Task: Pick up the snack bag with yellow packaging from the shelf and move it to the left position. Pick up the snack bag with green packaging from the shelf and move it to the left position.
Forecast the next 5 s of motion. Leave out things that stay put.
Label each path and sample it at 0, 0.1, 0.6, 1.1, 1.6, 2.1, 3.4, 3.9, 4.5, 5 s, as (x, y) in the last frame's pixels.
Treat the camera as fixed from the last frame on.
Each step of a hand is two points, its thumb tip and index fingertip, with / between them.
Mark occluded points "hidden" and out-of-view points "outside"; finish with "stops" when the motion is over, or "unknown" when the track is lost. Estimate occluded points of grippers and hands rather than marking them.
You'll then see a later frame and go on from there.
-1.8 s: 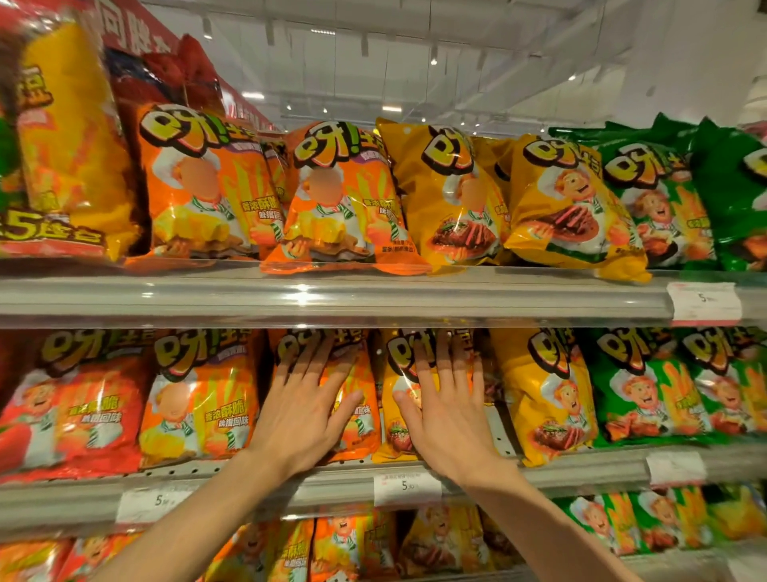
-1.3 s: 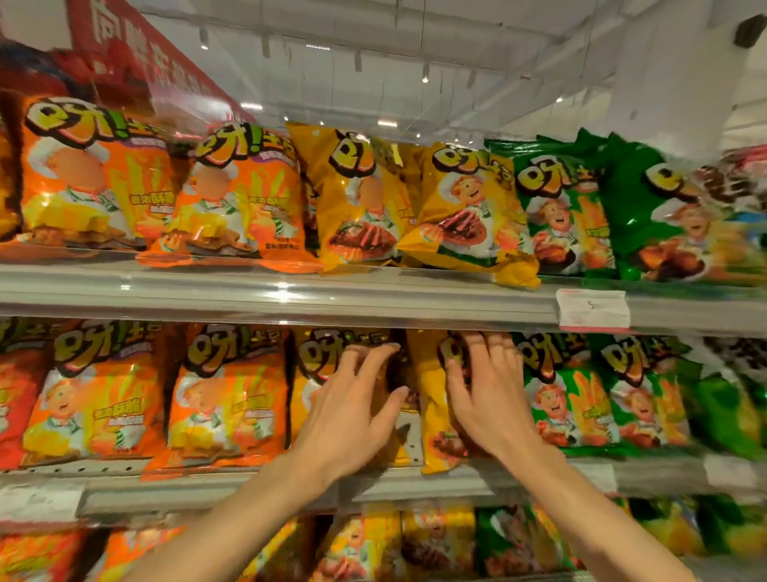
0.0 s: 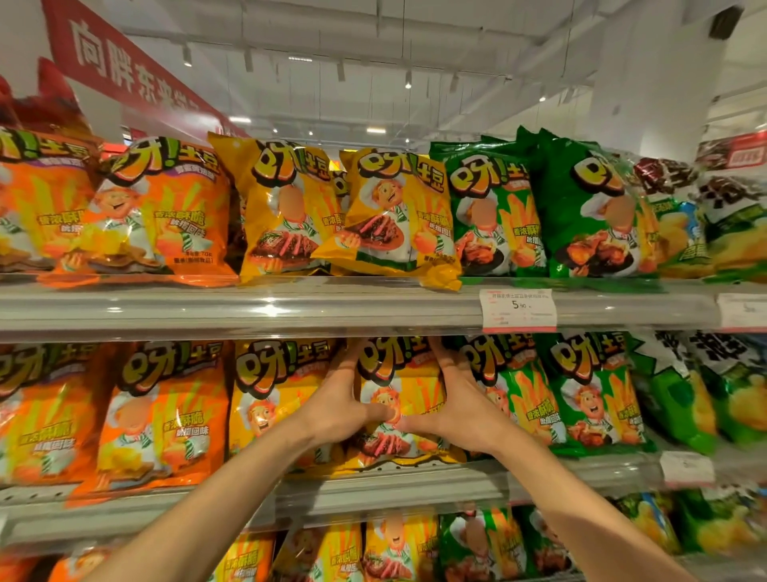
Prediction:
yellow potato-stick snack bag: (399, 403) (399, 403) (390, 404) (387, 407) (380, 404) stops
green potato-stick snack bag: (513, 386) (513, 386) (513, 386) (513, 386) (500, 395) (501, 398) (501, 398) (492, 398) (500, 392) (500, 392)
left hand: (399, 409)/(375, 352) (395, 409)/(364, 350) (312, 395)/(302, 356) (309, 395)/(301, 361) (493, 395)/(476, 352) (515, 397)/(478, 332) (461, 380)/(447, 351) (441, 383)/(424, 349) (513, 367)/(496, 351) (592, 371)/(560, 325)
right hand: (393, 425)/(433, 336) (392, 427)/(431, 339) (347, 398)/(372, 355) (351, 388)/(379, 363) (527, 379)/(538, 347) (524, 404)/(525, 330) (514, 376)/(515, 332) (486, 380)/(492, 335) (568, 363)/(563, 331) (614, 391)/(622, 332)

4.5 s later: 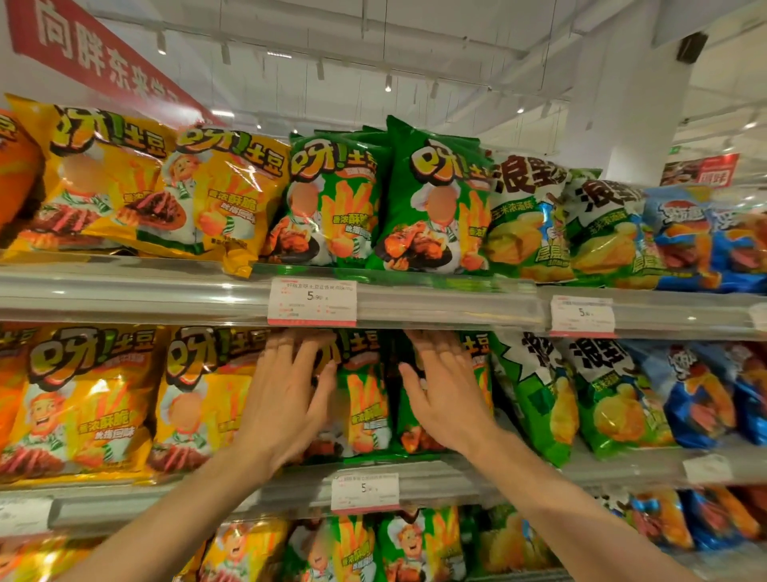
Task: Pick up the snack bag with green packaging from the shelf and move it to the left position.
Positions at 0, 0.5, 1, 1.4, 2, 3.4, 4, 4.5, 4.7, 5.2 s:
green and white corn chip bag: (539, 394) (539, 394) (539, 394) (539, 394) (539, 394) (557, 399) (552, 398) (560, 396) (554, 397) (552, 396)
left hand: (330, 366)/(325, 349) (444, 375)/(422, 325) (454, 377)/(430, 326) (450, 377)/(431, 320) (387, 377)/(379, 341) (573, 403)/(528, 339) (564, 417)/(522, 338) (536, 401)/(536, 339) (516, 409)/(523, 368) (500, 404)/(509, 366)
right hand: (403, 364)/(412, 331) (461, 396)/(484, 334) (468, 401)/(483, 333) (471, 400)/(483, 331) (431, 380)/(431, 339) (606, 416)/(596, 380) (576, 418)/(562, 340) (562, 405)/(566, 336) (557, 387)/(553, 342) (561, 378)/(552, 341)

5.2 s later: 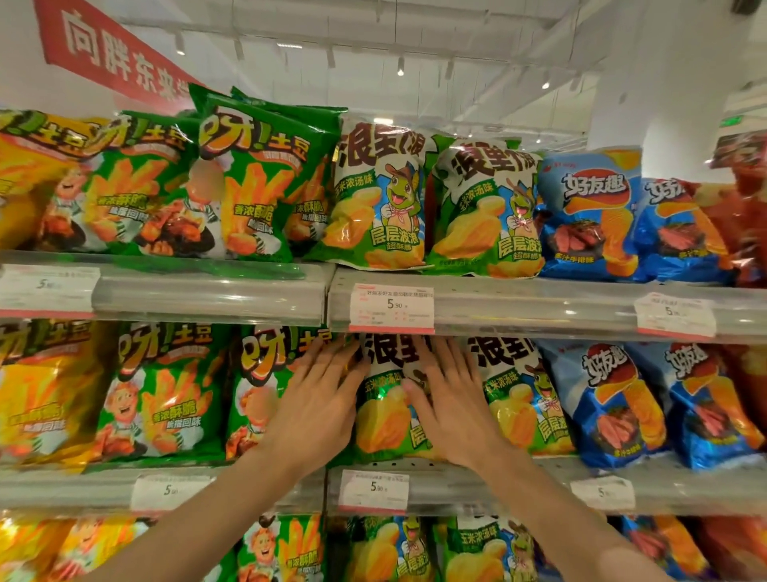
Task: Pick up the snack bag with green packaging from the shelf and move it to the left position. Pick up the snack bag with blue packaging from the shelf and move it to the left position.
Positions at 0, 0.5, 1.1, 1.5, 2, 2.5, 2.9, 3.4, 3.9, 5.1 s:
green and white corn chip bag: (521, 396) (506, 399) (504, 406) (503, 404) (508, 407) (495, 406) (503, 403) (492, 403) (493, 407) (513, 400)
left hand: (345, 406)/(361, 363) (492, 398)/(489, 376) (522, 392)/(479, 335) (515, 396)/(474, 338) (466, 379)/(484, 351) (443, 374)/(432, 347) (433, 370)/(420, 347) (427, 372)/(419, 342) (432, 378)/(420, 347) (632, 410)/(603, 341)
right hand: (407, 379)/(417, 336) (523, 395)/(534, 352) (533, 414)/(536, 343) (530, 420)/(525, 344) (534, 416)/(531, 338) (469, 374)/(492, 333) (489, 371)/(509, 333) (476, 362)/(488, 334) (466, 359)/(489, 327) (650, 424)/(639, 338)

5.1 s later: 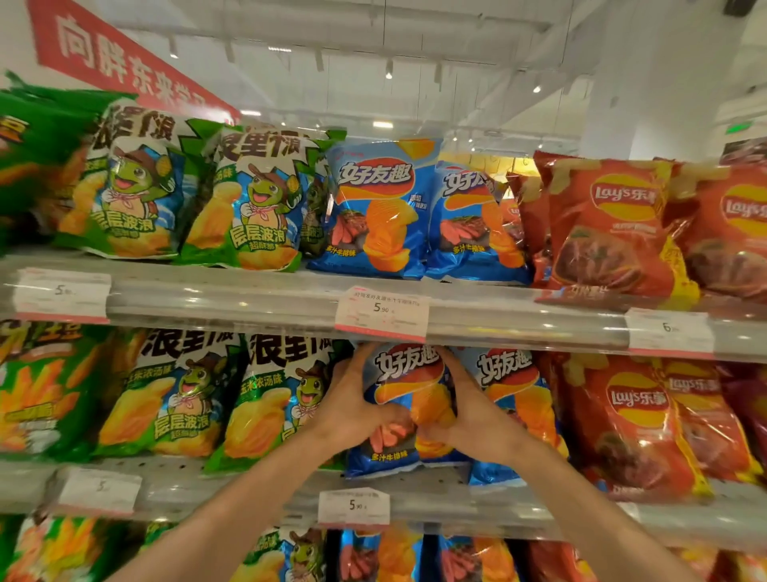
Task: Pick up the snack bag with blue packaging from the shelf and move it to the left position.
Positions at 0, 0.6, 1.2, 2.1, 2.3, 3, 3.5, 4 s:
left hand: (406, 417)/(389, 342) (398, 412)/(389, 338) (313, 388)/(314, 349) (382, 398)/(379, 366) (472, 412)/(467, 377) (499, 419)/(480, 363) (519, 433)/(491, 347) (532, 435)/(491, 338)
right hand: (420, 433)/(433, 340) (409, 433)/(430, 343) (355, 398)/(376, 353) (456, 376)/(468, 346) (518, 395)/(529, 359) (510, 411)/(521, 352) (533, 417)/(539, 349) (535, 433)/(538, 347)

